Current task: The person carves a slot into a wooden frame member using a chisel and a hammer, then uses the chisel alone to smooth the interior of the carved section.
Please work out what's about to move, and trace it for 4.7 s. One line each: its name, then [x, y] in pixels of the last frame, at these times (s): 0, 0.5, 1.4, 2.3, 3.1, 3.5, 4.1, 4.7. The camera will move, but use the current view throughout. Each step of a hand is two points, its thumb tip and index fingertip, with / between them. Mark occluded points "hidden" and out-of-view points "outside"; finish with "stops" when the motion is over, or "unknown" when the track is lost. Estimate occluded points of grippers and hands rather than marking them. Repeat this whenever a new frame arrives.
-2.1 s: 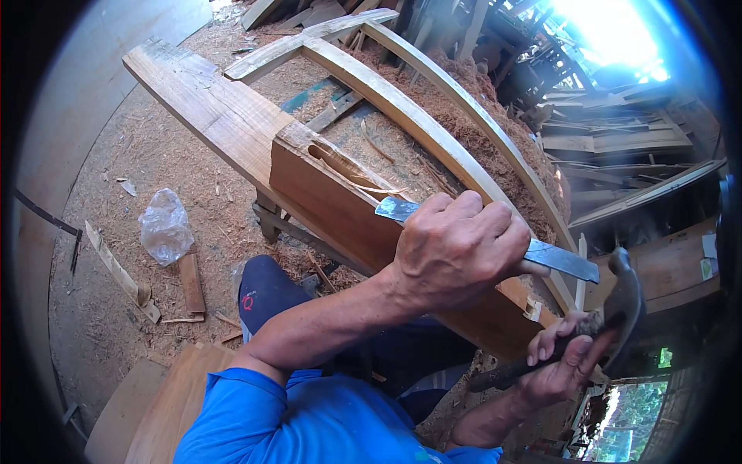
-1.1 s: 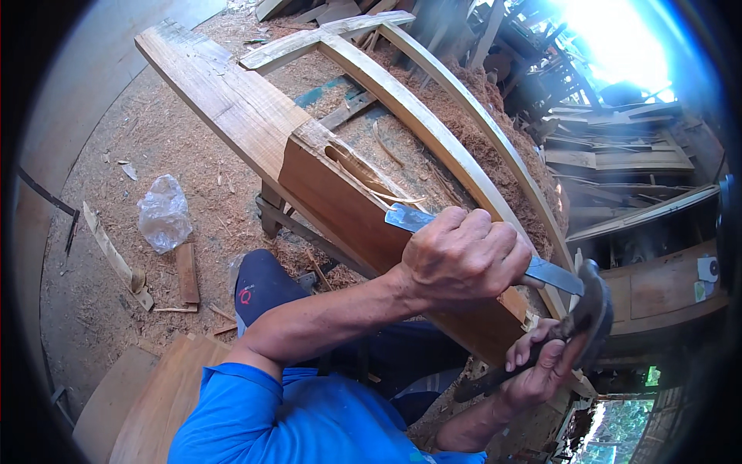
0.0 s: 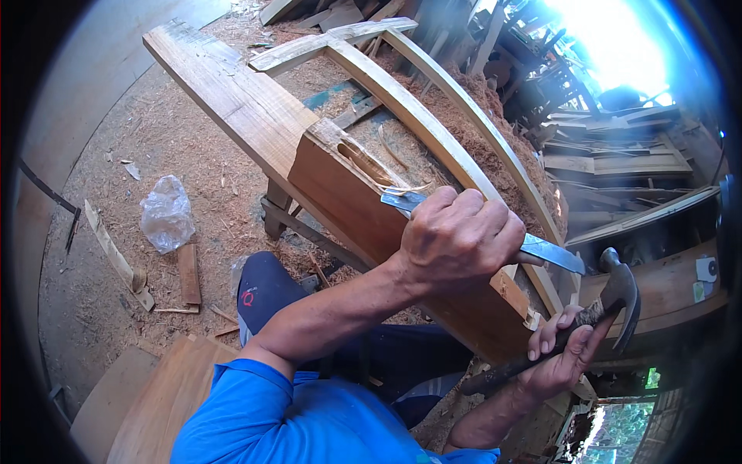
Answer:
flat steel chisel: [485, 230] [481, 225] [472, 217] [468, 212] [461, 210] [454, 199] [448, 196] [443, 195]
claw hammer: [563, 336] [556, 330] [559, 323] [551, 333] [547, 321] [542, 316] [541, 319] [522, 323]
left hand: [514, 235]/[491, 232] [512, 232]/[485, 229] [504, 222]/[481, 217] [510, 240]/[473, 217] [477, 208]/[462, 211] [481, 205]/[459, 203] [463, 195]/[451, 195] [459, 197]/[450, 195]
right hand: [579, 326]/[600, 289] [577, 324]/[598, 289] [575, 314]/[596, 278] [577, 321]/[599, 288] [574, 310]/[592, 276] [565, 310]/[579, 273] [571, 317]/[585, 285] [533, 313]/[555, 280]

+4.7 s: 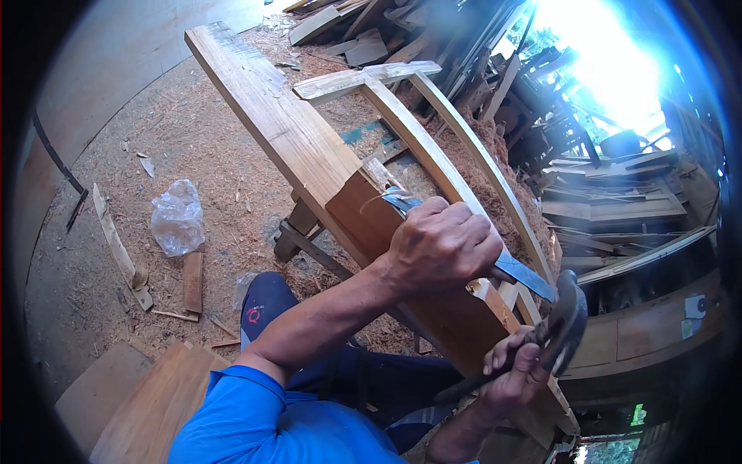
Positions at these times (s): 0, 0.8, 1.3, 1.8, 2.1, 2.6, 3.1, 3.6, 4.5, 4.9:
flat steel chisel: [472, 244] [469, 237] [461, 239] [456, 230] [458, 232] [462, 225] [472, 230] [470, 229] [460, 222] [455, 218]
claw hammer: [524, 354] [503, 356] [522, 371] [490, 346] [503, 351] [515, 346] [548, 363] [522, 342] [509, 347] [506, 344]
left hand: [484, 246]/[478, 244] [481, 245]/[473, 244] [471, 242]/[468, 239] [465, 239]/[464, 234] [474, 237]/[460, 231] [484, 231]/[463, 224] [489, 239]/[476, 232] [491, 234]/[473, 231] [498, 239]/[462, 220] [496, 241]/[460, 213]
right hand: [535, 345]/[554, 319] [514, 346]/[546, 318] [546, 366]/[564, 345] [500, 340]/[504, 319] [517, 348]/[540, 323] [520, 336]/[544, 304] [579, 364]/[602, 339] [531, 333]/[549, 305] [527, 341]/[554, 313] [536, 336]/[533, 314]

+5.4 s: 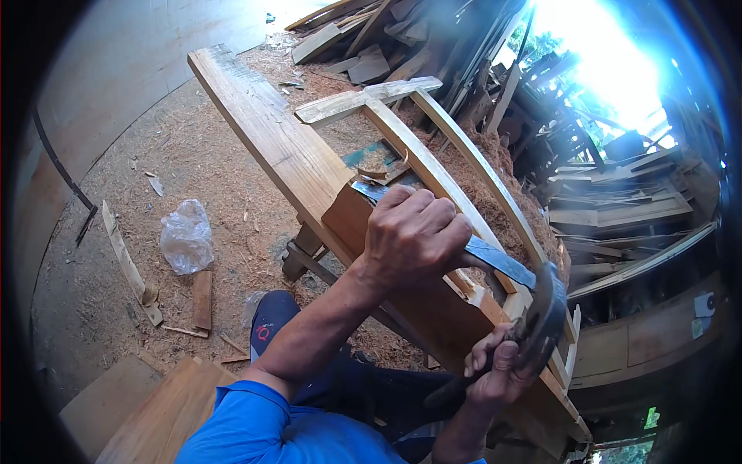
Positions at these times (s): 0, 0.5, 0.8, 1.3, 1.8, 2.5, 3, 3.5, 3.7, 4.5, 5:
flat steel chisel: [446, 231] [467, 245] [463, 246] [465, 247] [465, 245] [474, 272] [476, 283] [428, 250] [383, 165] [449, 381] [443, 309]
claw hammer: [501, 355] [547, 386] [538, 377] [548, 375] [550, 380] [556, 394] [551, 400] [521, 430] [459, 431] hidden hidden
left hand: [489, 258]/[451, 229] [498, 258]/[474, 244] [504, 271]/[477, 248] [509, 271]/[467, 245] [512, 269]/[473, 252] [483, 283]/[476, 268] [484, 292]/[487, 281] [445, 246]/[438, 224] [399, 183]/[377, 154] [435, 377]/[438, 365] [364, 253]/[275, 155]
right hand: [507, 346]/[513, 317] [579, 388]/[599, 361] [566, 373]/[596, 350] [579, 375]/[596, 348] [579, 384]/[609, 357] [566, 403]/[601, 380] [574, 403]/[600, 384] [494, 420]/[508, 409] [442, 433]/[454, 428] [503, 438]/[540, 417] [465, 344]/[450, 352]

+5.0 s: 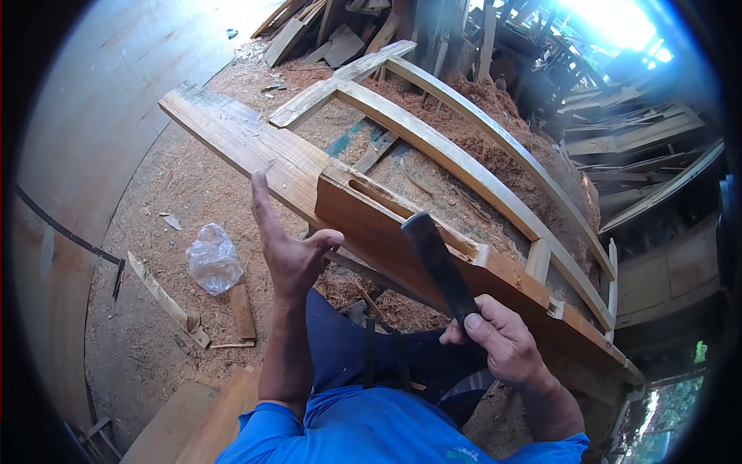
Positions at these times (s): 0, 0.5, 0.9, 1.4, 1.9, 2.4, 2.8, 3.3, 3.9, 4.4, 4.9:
flat steel chisel: [446, 276] [436, 267] [435, 261] [422, 251] [418, 245] [402, 235] [395, 232] [384, 236] [370, 220] [372, 240] [366, 230]
left hand: [350, 240]/[253, 173] [409, 261]/[323, 171] [411, 259]/[328, 175] [401, 246]/[327, 177] [395, 237]/[322, 168] [391, 241]/[335, 178] [381, 238]/[345, 168] [385, 246]/[346, 174] [372, 231]/[348, 185] [381, 268]/[347, 184] [377, 255]/[345, 183]
right hand: [474, 309]/[462, 319] [466, 310]/[458, 261] [466, 307]/[452, 258] [457, 299]/[439, 251] [450, 296]/[435, 246] [435, 290]/[420, 241] [412, 268]/[399, 221] [395, 276]/[389, 219] [369, 252]/[372, 200] [383, 279]/[380, 219] [379, 274]/[374, 213]

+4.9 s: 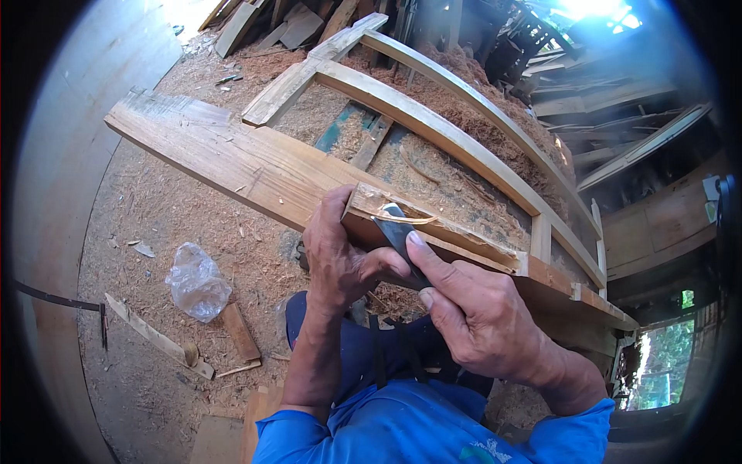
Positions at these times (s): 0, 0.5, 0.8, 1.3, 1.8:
left hand: [414, 274]/[355, 191] [409, 262]/[353, 187] [405, 258]/[350, 188] [422, 275]/[357, 188] [408, 264]/[351, 188]
right hand: [432, 303]/[420, 236] [429, 290]/[413, 228] [431, 288]/[410, 230] [441, 302]/[419, 245] [429, 293]/[406, 237]

